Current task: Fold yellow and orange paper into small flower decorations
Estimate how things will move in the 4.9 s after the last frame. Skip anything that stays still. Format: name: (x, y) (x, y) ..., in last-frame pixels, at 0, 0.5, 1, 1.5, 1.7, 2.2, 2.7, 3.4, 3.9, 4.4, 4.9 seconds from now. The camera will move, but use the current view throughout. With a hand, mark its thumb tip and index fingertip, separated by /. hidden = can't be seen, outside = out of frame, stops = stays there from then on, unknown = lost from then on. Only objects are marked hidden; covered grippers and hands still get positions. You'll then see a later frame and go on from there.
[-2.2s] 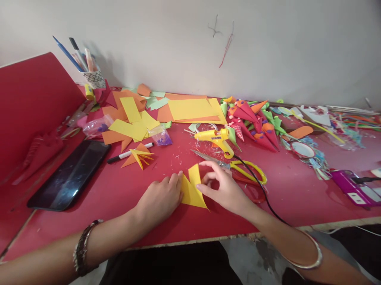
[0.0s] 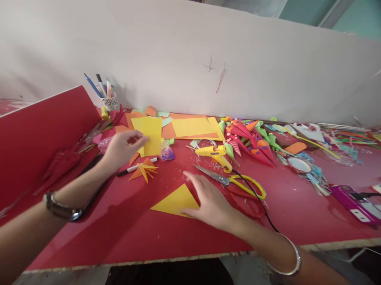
yellow origami paper: (177, 203) (179, 191) (187, 209) (184, 201) (183, 197) (183, 196) (183, 196) (182, 197) (180, 196) (184, 197) (184, 196)
left hand: (147, 139)/(144, 145) (149, 152)/(161, 135) (174, 207)/(179, 210) (169, 212)/(172, 212) (169, 205)/(164, 210) (169, 198)/(159, 205) (170, 201)/(160, 204) (159, 207)/(177, 194) (158, 201)/(178, 193) (159, 205)/(177, 193) (163, 209)/(179, 183)
right hand: (183, 209)/(184, 173) (193, 196)/(186, 198) (197, 203)/(191, 212) (200, 210)/(196, 213) (197, 201)/(202, 211) (198, 196)/(206, 207) (198, 195)/(206, 206) (196, 196)/(183, 192) (179, 226)/(172, 210) (208, 224)/(201, 208) (213, 216)/(208, 200)

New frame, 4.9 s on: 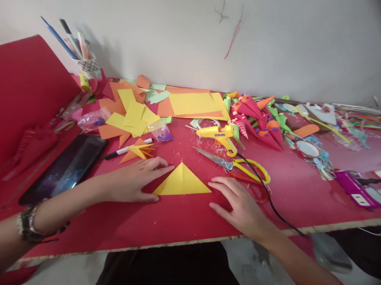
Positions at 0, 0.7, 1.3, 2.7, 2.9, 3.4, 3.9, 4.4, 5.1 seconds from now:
yellow origami paper: (182, 182) (178, 194) (172, 181) (181, 152) (186, 154) (191, 166) (186, 167) (182, 170) (186, 174)
left hand: (159, 195)/(176, 168) (155, 191)/(169, 189) (158, 190)/(150, 194) (177, 161)/(176, 170) (181, 165)/(180, 173) (184, 174)/(186, 173) (190, 179)/(189, 172) (191, 177)/(185, 186) (187, 173)/(193, 201)
right hand: (214, 202)/(209, 185) (199, 192)/(185, 186) (181, 187)/(191, 186) (201, 159)/(203, 147) (191, 170)/(186, 169) (188, 179)/(182, 175) (189, 178)/(185, 178) (190, 176)/(186, 177) (195, 170)/(198, 176)

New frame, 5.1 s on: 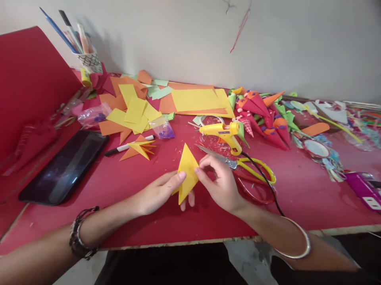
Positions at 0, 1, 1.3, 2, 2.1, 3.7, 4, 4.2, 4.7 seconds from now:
yellow origami paper: (188, 173) (188, 167) (188, 168) (182, 174) (183, 175) (181, 194) (182, 193) (183, 184) (182, 181)
left hand: (189, 172)/(195, 201) (192, 179)/(180, 192) (192, 180)/(188, 197) (186, 171)/(186, 191) (186, 171)/(187, 192) (183, 177)/(173, 200) (180, 177)/(173, 195) (187, 183)/(181, 197) (189, 180)/(186, 194)
right hand: (197, 169)/(200, 175) (192, 175)/(192, 175) (193, 174)/(195, 173) (190, 176)/(195, 193) (190, 177)/(196, 194) (192, 194)/(191, 190) (191, 188)/(194, 190) (191, 185)/(195, 183) (191, 180)/(194, 186)

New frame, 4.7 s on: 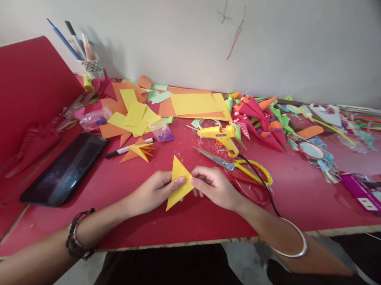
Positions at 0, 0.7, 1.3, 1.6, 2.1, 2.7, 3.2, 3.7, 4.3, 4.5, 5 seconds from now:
yellow origami paper: (180, 182) (180, 177) (184, 175) (185, 173) (181, 173) (177, 185) (186, 179) (185, 191) (184, 185) (183, 182) (172, 193)
left hand: (187, 181)/(184, 195) (181, 170)/(173, 189) (185, 179)/(184, 193) (188, 186)/(193, 188) (188, 181)/(185, 189) (184, 182)/(181, 187) (182, 178)/(182, 185) (185, 185)/(178, 195) (183, 177)/(174, 191) (182, 177)/(178, 189) (183, 180)/(167, 191)
right hand: (189, 181)/(192, 187) (193, 187)/(184, 176) (195, 173)/(198, 178) (195, 173)/(198, 176) (190, 179)/(190, 173) (186, 184)/(187, 192) (188, 177)/(193, 187) (188, 180)/(195, 195) (187, 176)/(190, 194) (183, 179)/(190, 196) (178, 190)/(186, 200)

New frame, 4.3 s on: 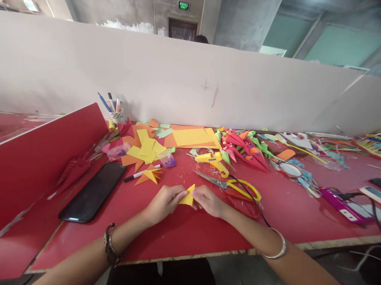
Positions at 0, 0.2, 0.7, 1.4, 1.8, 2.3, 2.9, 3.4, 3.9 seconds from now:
yellow origami paper: (188, 197) (187, 195) (180, 205) (188, 189) (187, 191) (183, 201) (183, 196) (181, 200) (181, 200)
folded yellow paper triangle: (152, 175) (152, 175) (152, 175) (152, 175) (152, 175) (154, 180) (150, 193) (158, 187) (166, 180)
folded orange paper triangle: (143, 177) (143, 177) (143, 177) (143, 177) (143, 177) (148, 180) (153, 183) hidden hidden
left hand: (187, 191)/(181, 205) (186, 191)/(184, 204) (187, 194)/(175, 205) (183, 190)/(177, 206) (170, 176)/(171, 186) (159, 177)/(158, 171) (151, 201)/(158, 187) (167, 181)/(165, 185) (163, 178)/(164, 175)
right hand: (190, 189)/(194, 208) (187, 193)/(194, 209) (184, 203)/(191, 212) (192, 191)/(194, 195) (195, 186)/(193, 187) (191, 197)/(188, 198) (192, 195)/(192, 199) stops

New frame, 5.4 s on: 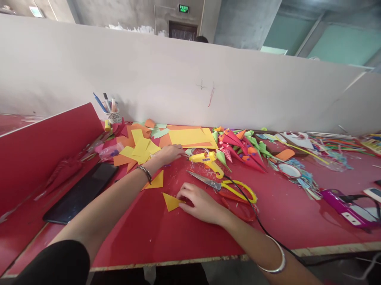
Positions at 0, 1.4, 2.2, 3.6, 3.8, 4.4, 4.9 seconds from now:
thin wooden stick: (186, 155) (161, 208) (174, 200) (174, 203) stops
left hand: (183, 155)/(186, 155) (140, 211)/(138, 215) (171, 210)/(170, 206) (169, 205)/(174, 201) (171, 205)/(170, 205) (170, 204)/(173, 206) (172, 202)/(173, 205)

